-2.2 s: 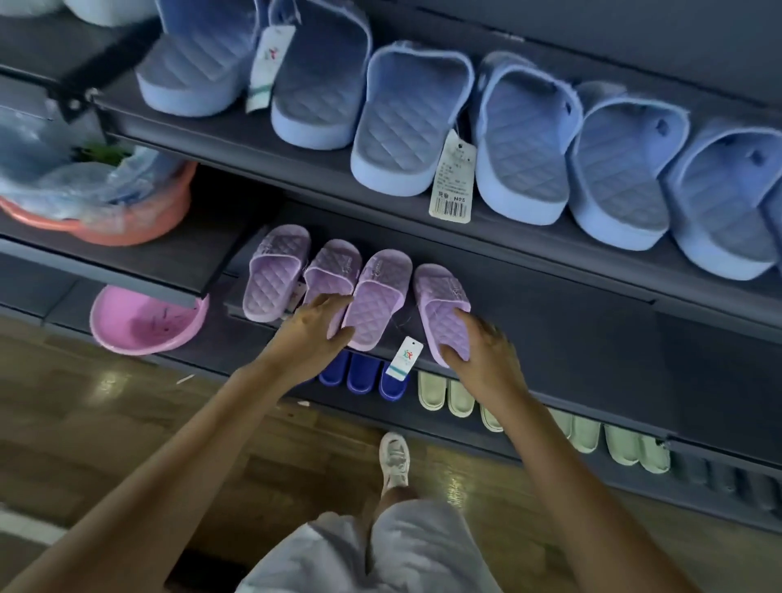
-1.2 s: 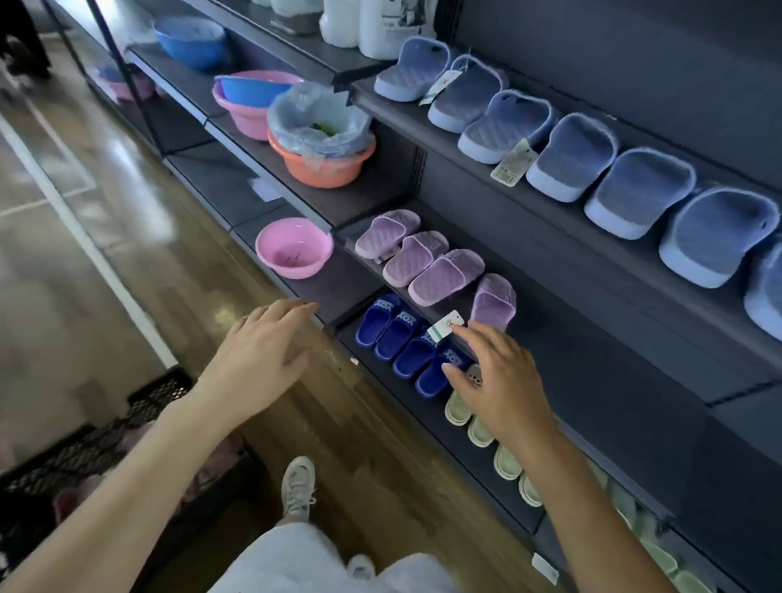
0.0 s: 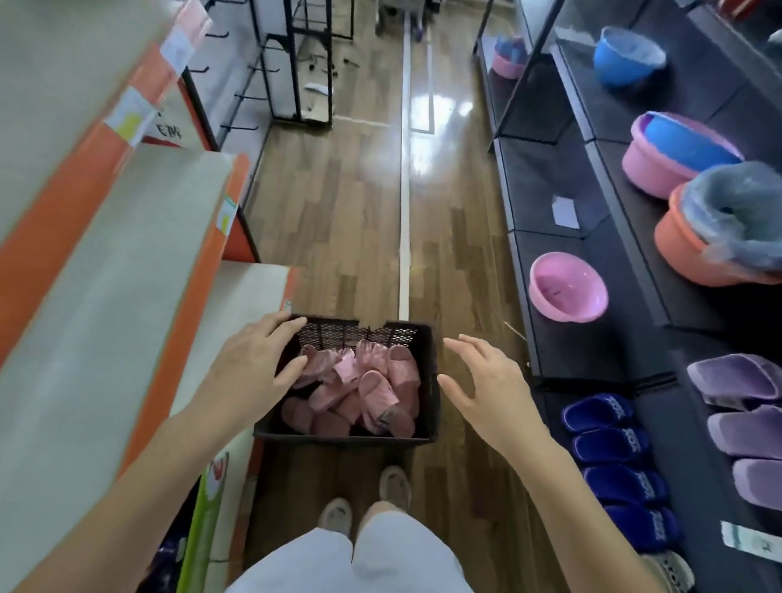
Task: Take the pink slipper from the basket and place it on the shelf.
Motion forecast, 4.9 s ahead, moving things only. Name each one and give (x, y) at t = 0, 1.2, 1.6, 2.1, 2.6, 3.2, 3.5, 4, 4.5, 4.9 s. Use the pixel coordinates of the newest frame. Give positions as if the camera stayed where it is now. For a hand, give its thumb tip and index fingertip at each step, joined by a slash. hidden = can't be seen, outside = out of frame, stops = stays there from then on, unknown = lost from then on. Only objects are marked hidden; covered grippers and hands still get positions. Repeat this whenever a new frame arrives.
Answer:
pink quilted slipper: (384, 402) (384, 402) (384, 398) (385, 398) (368, 385) (362, 388) (360, 375) (366, 338) (390, 268) (445, 209)
pink quilted slipper: (404, 377) (404, 377) (404, 377) (402, 373) (405, 388) (403, 390) (402, 392) (413, 346) (448, 271) (500, 232)
left hand: (306, 351)/(304, 315) (367, 389)/(360, 380) (379, 400)/(367, 398) (384, 397)/(366, 393) (364, 384)/(353, 377) (358, 384)/(347, 375) (357, 370)/(345, 362) (368, 331)/(349, 323) (392, 257)/(364, 244) (446, 204)/(412, 162)
right hand: (438, 371)/(442, 333) (412, 370)/(413, 356) (396, 383)/(398, 369) (398, 373)/(400, 360) (396, 365)/(412, 348) (400, 377)/(409, 362) (398, 378)/(405, 363) (410, 331)/(422, 310) (451, 258)/(470, 224) (519, 216)/(548, 170)

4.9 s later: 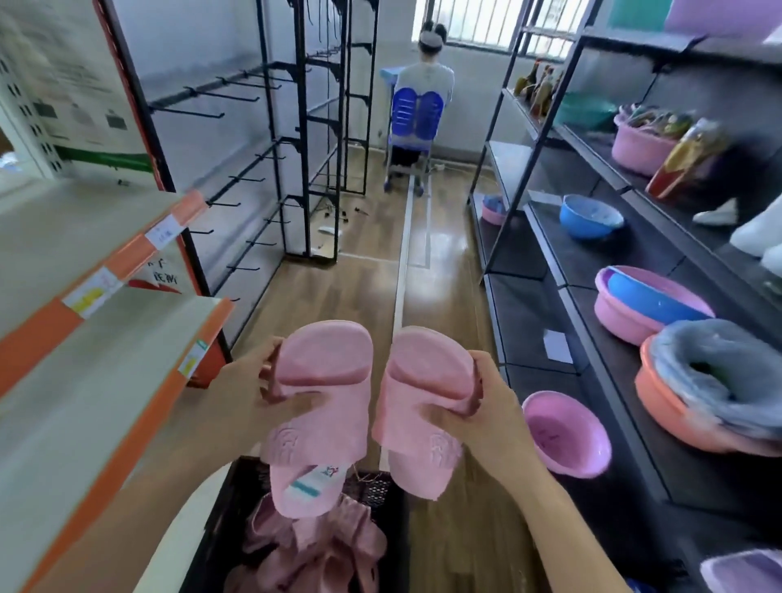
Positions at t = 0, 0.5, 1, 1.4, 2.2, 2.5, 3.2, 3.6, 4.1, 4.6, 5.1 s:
pink quilted slipper: (318, 416) (386, 398) (480, 514) outside hidden outside outside outside outside outside outside
pink quilted slipper: (424, 410) (504, 427) outside outside hidden hidden outside outside outside outside outside
left hand: (326, 406)/(307, 356) (401, 392)/(403, 324) (495, 525)/(534, 443) outside unknown
right hand: (420, 409)/(446, 363) (498, 421)/(547, 369) outside unknown

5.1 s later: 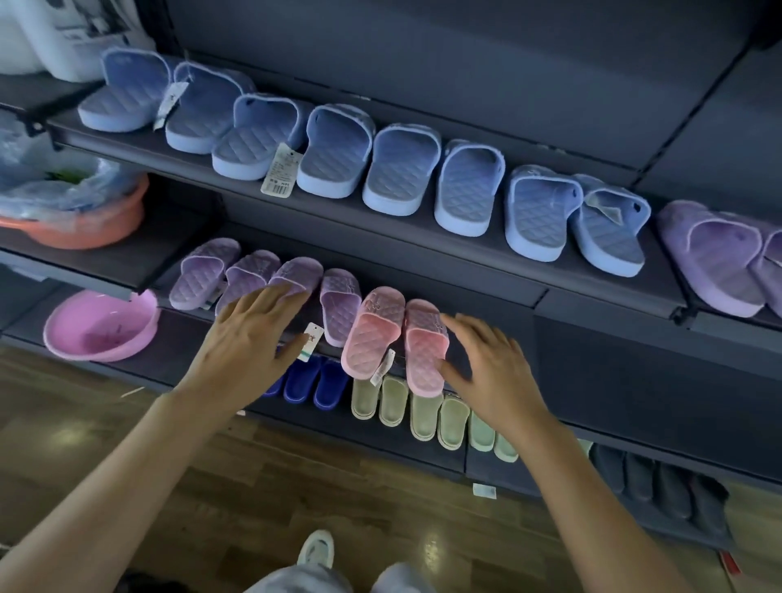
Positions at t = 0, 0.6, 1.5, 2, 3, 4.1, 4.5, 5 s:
left hand: (306, 336)/(302, 298) outside/(160, 541) unknown
right hand: (435, 361)/(442, 317) (389, 556)/(375, 460) outside outside outside outside outside outside

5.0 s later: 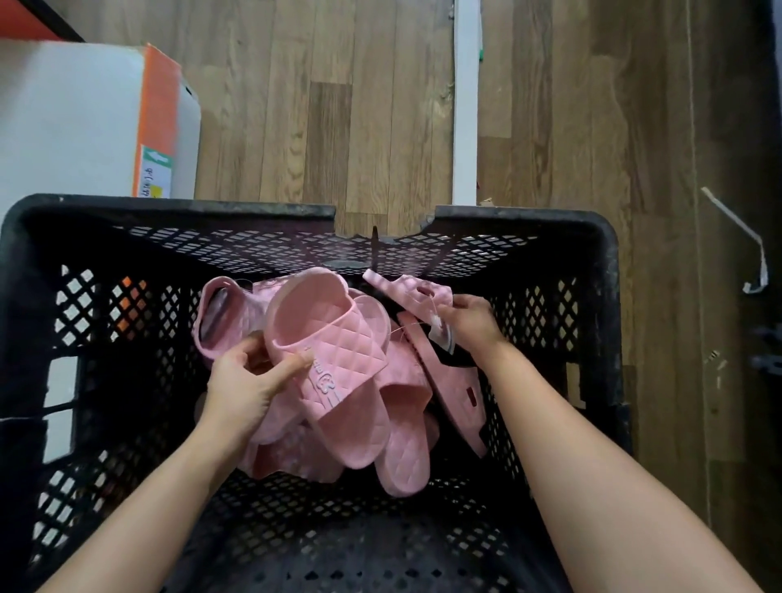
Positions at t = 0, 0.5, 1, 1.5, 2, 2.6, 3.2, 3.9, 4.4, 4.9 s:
pink quilted slipper: (330, 364) (286, 400) (278, 421) (273, 422) (232, 491) hidden hidden hidden hidden hidden
pink quilted slipper: (415, 301) (399, 357) (406, 369) (399, 378) (441, 434) hidden hidden hidden hidden hidden
left hand: (311, 358)/(297, 351) (255, 375)/(251, 373) (262, 389)/(255, 385) (260, 394)/(252, 386) (213, 469)/(201, 405) unknown
right hand: (438, 309)/(437, 314) (405, 378)/(407, 385) (446, 344)/(463, 335) (405, 368)/(440, 355) (428, 417)/(481, 369) unknown

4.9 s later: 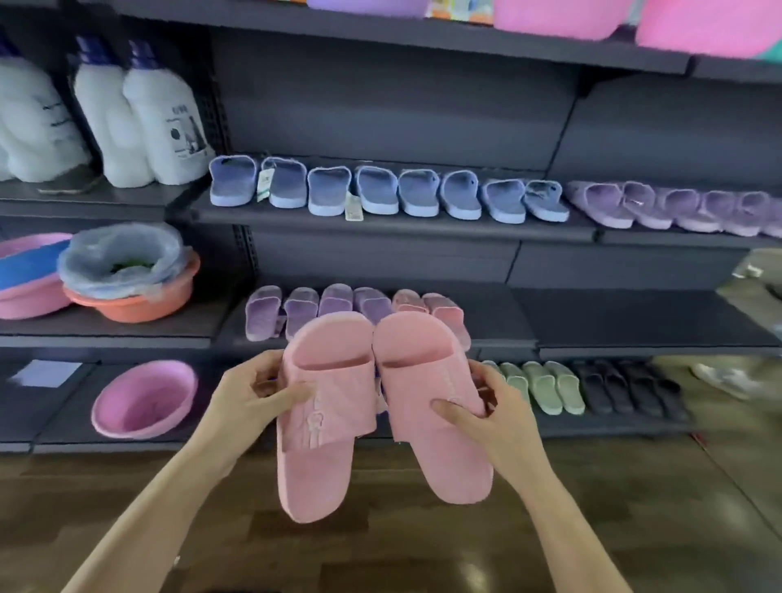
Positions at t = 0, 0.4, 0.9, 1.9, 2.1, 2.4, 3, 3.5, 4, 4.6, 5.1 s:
pink quilted slipper: (325, 413) (482, 393) (550, 380) (501, 331) (490, 322) (475, 318) stops
pink quilted slipper: (431, 403) (588, 395) (638, 382) (552, 322) (536, 316) (514, 315) (512, 318) (512, 318) (512, 318) (512, 318) hidden
left hand: (316, 388)/(308, 358) (489, 368)/(475, 338) (558, 351)/(544, 331) (500, 300)/(492, 303) (490, 294)/(483, 298) (477, 288)/(469, 293) (488, 289)/(480, 281) (490, 285)/(498, 267) (526, 323)/(518, 297) (533, 441)/(495, 428) outside
right hand: (430, 399)/(455, 362) (593, 390)/(613, 357) (646, 377)/(652, 353) (554, 309)/(559, 306) (539, 300)/(542, 302) (517, 300)/(518, 303) (540, 296)/(540, 281) (577, 281)/(575, 255) (623, 292)/(608, 264) (577, 356)/(539, 330) (469, 478)/(418, 448)

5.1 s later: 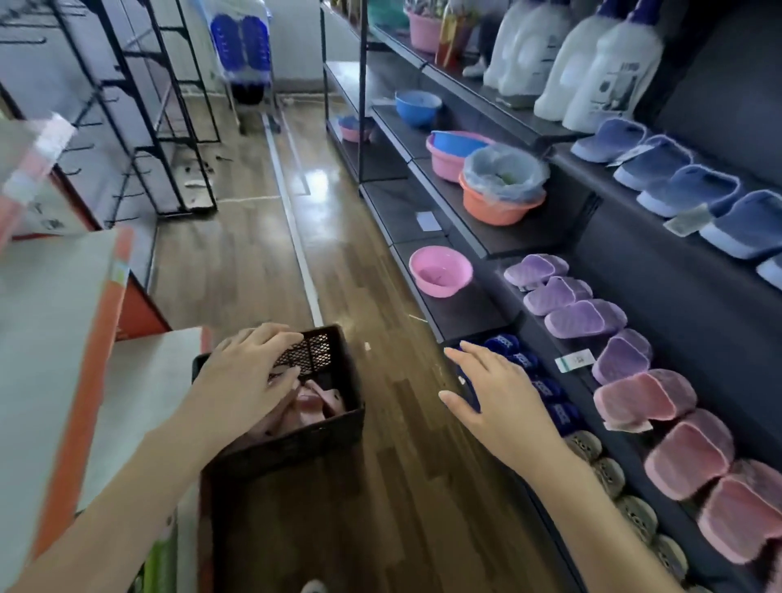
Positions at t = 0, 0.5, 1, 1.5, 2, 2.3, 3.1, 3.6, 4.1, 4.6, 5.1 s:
pink quilted slipper: hidden (245, 398) (245, 398) (245, 398) (245, 398) (245, 398) (245, 398) (247, 395) (242, 402) (227, 384) (200, 312)
pink quilted slipper: hidden (274, 405) (274, 405) (274, 405) (274, 405) (274, 405) (274, 401) (273, 394) (283, 392) (296, 363) (276, 304)
left hand: (298, 367)/(300, 345) (171, 349)/(173, 331) (182, 297)/(174, 284) (182, 298)/(175, 295) (199, 332)/(199, 323) (215, 365)/(214, 358) (236, 404)/(236, 410) (230, 400)/(250, 392) (236, 399)/(239, 403) (224, 377)/(219, 387) (199, 298)/(196, 315)
right hand: (435, 384)/(441, 339) (292, 334)/(293, 298) (276, 267)/(269, 243) (261, 271)/(257, 256) (257, 315)/(261, 304) (271, 346)/(277, 337) (272, 390)/(296, 386) (266, 388)/(292, 377) (281, 394)/(294, 378) (290, 365)/(302, 354) (269, 303)/(283, 288)

